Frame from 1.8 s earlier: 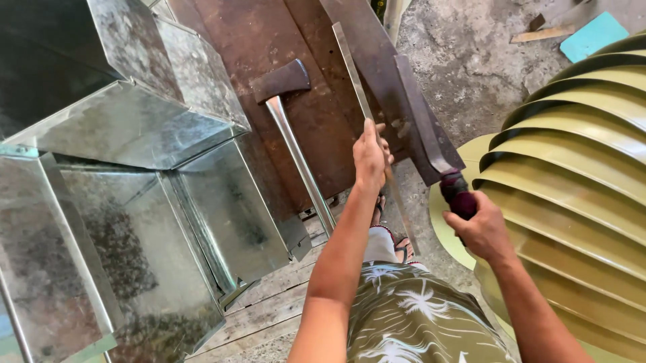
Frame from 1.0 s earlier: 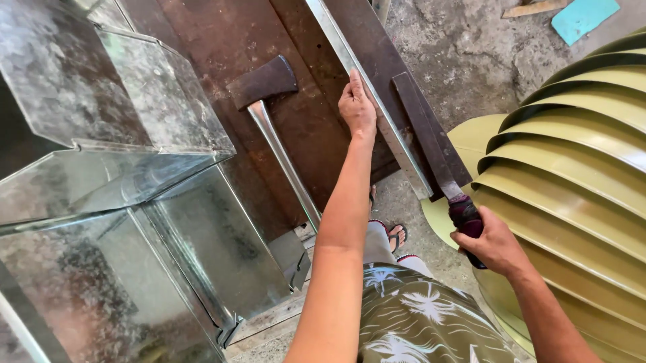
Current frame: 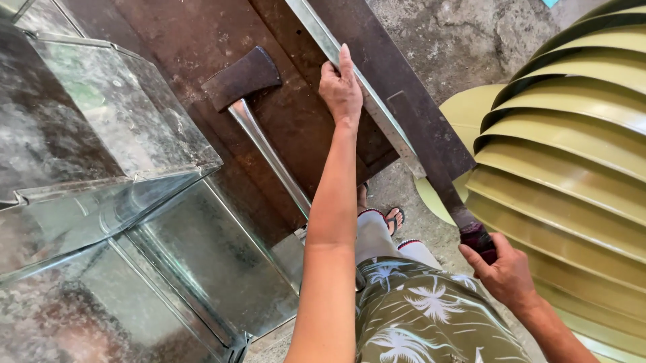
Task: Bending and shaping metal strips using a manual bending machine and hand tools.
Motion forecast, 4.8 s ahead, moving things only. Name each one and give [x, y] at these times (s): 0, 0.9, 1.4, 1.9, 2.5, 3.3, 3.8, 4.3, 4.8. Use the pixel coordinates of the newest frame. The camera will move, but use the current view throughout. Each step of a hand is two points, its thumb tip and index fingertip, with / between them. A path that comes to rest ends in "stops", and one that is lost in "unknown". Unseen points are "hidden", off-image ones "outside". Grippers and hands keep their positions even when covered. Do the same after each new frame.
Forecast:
long folded galvanized metal strip: [355, 79] [358, 75] [352, 69] [351, 63] [370, 89] [371, 90] [371, 83] [370, 82] [369, 89]
flat steel beating bar with purple handle: [444, 188] [429, 198] [463, 174] [451, 181] [402, 109] [363, 43] [355, 39] [387, 12] [403, 95]
left hand: [344, 48]/[347, 70] [344, 56]/[346, 68] [344, 44]/[345, 65] [341, 45]/[348, 60] [368, 94]/[378, 99] [392, 126]/[393, 119] [396, 123]/[396, 121] [390, 120]/[388, 122] [388, 122]/[387, 122]
right hand: [462, 248]/[475, 244] [452, 256]/[475, 250] [478, 241]/[497, 238] [466, 240]/[480, 245] [417, 161]/[436, 149] [366, 102]/[399, 84] [366, 105]/[403, 87] [396, 76]/[429, 77] [422, 147]/[441, 134]

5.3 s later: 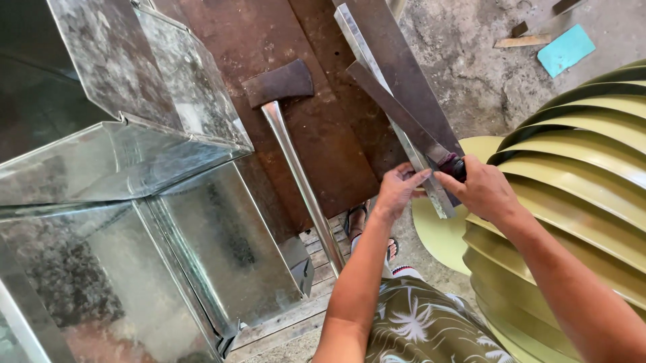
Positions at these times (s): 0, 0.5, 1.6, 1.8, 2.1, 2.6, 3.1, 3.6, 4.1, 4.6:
long folded galvanized metal strip: [392, 113] [394, 111] [395, 119] [395, 119] [393, 131] [387, 94] [390, 93] [382, 107] [383, 91] [380, 84]
flat steel beating bar with purple handle: [422, 138] [444, 122] [417, 98] [473, 50] [399, 103] [440, 88] [464, 203] [466, 233] [458, 234] [449, 223]
left hand: [424, 169]/[422, 162] [428, 169]/[427, 170] [428, 176]/[427, 179] [427, 175]/[419, 180] [426, 173]/[419, 178] [421, 153]/[416, 154] [389, 75]/[363, 87] [376, 81]/[373, 97] [381, 72]/[379, 87] [371, 56]/[372, 84]
right hand: [438, 178]/[463, 171] [451, 172]/[480, 155] [423, 141]/[448, 136] [447, 98]/[478, 88] [411, 124]/[440, 120] [444, 121]/[459, 126] [474, 250]/[483, 251] [477, 282]/[487, 285] [466, 283]/[485, 287] [455, 270]/[476, 269]

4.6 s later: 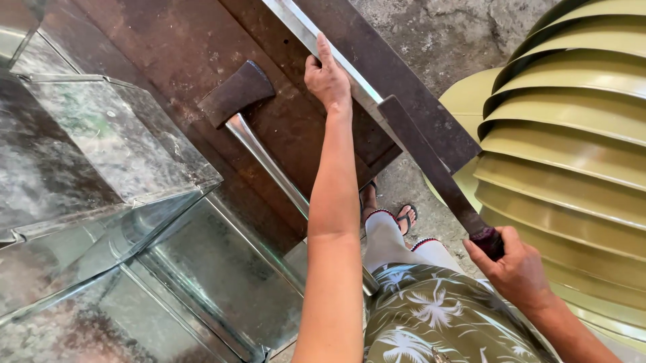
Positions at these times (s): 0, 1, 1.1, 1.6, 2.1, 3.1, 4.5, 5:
long folded galvanized metal strip: [340, 66] [357, 81] [355, 84] [354, 70] [353, 82] [361, 78] stops
flat steel beating bar with purple handle: [452, 197] [463, 183] [450, 192] [456, 167] [447, 163] [408, 90] [352, 23] [382, 28]
left hand: [320, 39]/[332, 68] [322, 39]/[333, 64] [323, 44]/[335, 62] [319, 30]/[331, 53] [419, 149]/[416, 141] [420, 146]/[420, 143] [390, 110]/[394, 111] [392, 112]/[394, 113]
right hand: [469, 246]/[492, 238] [481, 232]/[504, 223] [466, 228]/[493, 227] [469, 212]/[498, 214] [464, 206]/[488, 205] [429, 119]/[456, 109] [362, 56]/[391, 53] [392, 65]/[420, 66]

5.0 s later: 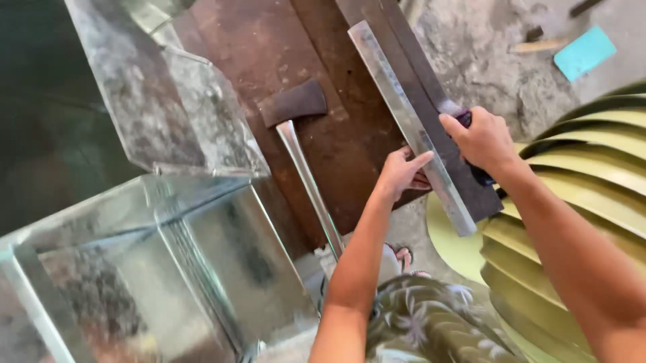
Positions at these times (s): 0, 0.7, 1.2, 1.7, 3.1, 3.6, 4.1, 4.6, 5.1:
long folded galvanized metal strip: [412, 131] [406, 131] [410, 134] [406, 131] [411, 128] [412, 134] [412, 148] [409, 131] [410, 130]
flat steel beating bar with purple handle: [442, 101] [485, 269] [491, 264] [473, 246] [451, 126] [432, 109] [432, 123] [500, 201] [507, 207]
left hand: [431, 169]/[430, 171] [400, 109]/[402, 117] [400, 109]/[401, 117] [402, 116]/[404, 126] [439, 185]/[440, 181] [437, 179]/[437, 180] [437, 184]/[436, 184] [399, 97]/[396, 102] [399, 96]/[398, 100]
right hand: [443, 131]/[465, 139] [498, 310]/[511, 313] [495, 305]/[514, 311] [481, 278]/[505, 289] [457, 158]/[474, 170] [441, 131]/[466, 133] [439, 137]/[459, 142] [498, 253]/[510, 249] [493, 254]/[504, 256]

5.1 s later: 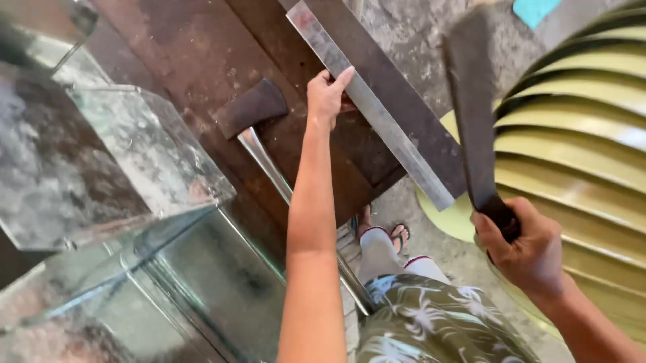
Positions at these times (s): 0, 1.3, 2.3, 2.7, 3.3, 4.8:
long folded galvanized metal strip: [369, 107] outside outside outside outside outside
flat steel beating bar with purple handle: [480, 171] [370, 213] hidden hidden hidden hidden
left hand: [350, 72]/[350, 77] outside outside outside outside outside
right hand: [474, 225]/[486, 221] [371, 237]/[367, 224] outside outside outside outside

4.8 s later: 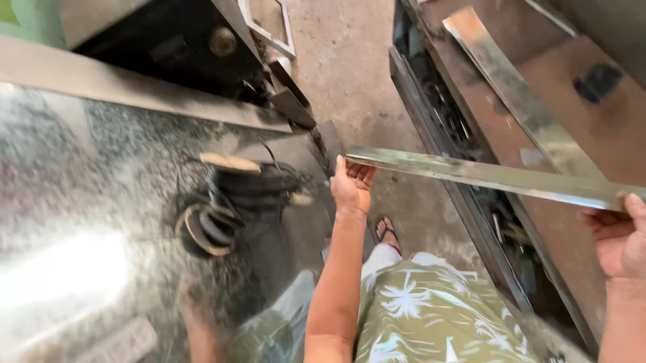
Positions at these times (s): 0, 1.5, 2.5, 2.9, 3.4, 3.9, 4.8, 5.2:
long folded galvanized metal strip: [500, 178] outside outside outside outside outside outside outside
left hand: [339, 157]/[355, 154] outside outside outside outside outside outside outside
right hand: [628, 211]/[613, 208] outside outside outside outside outside outside outside

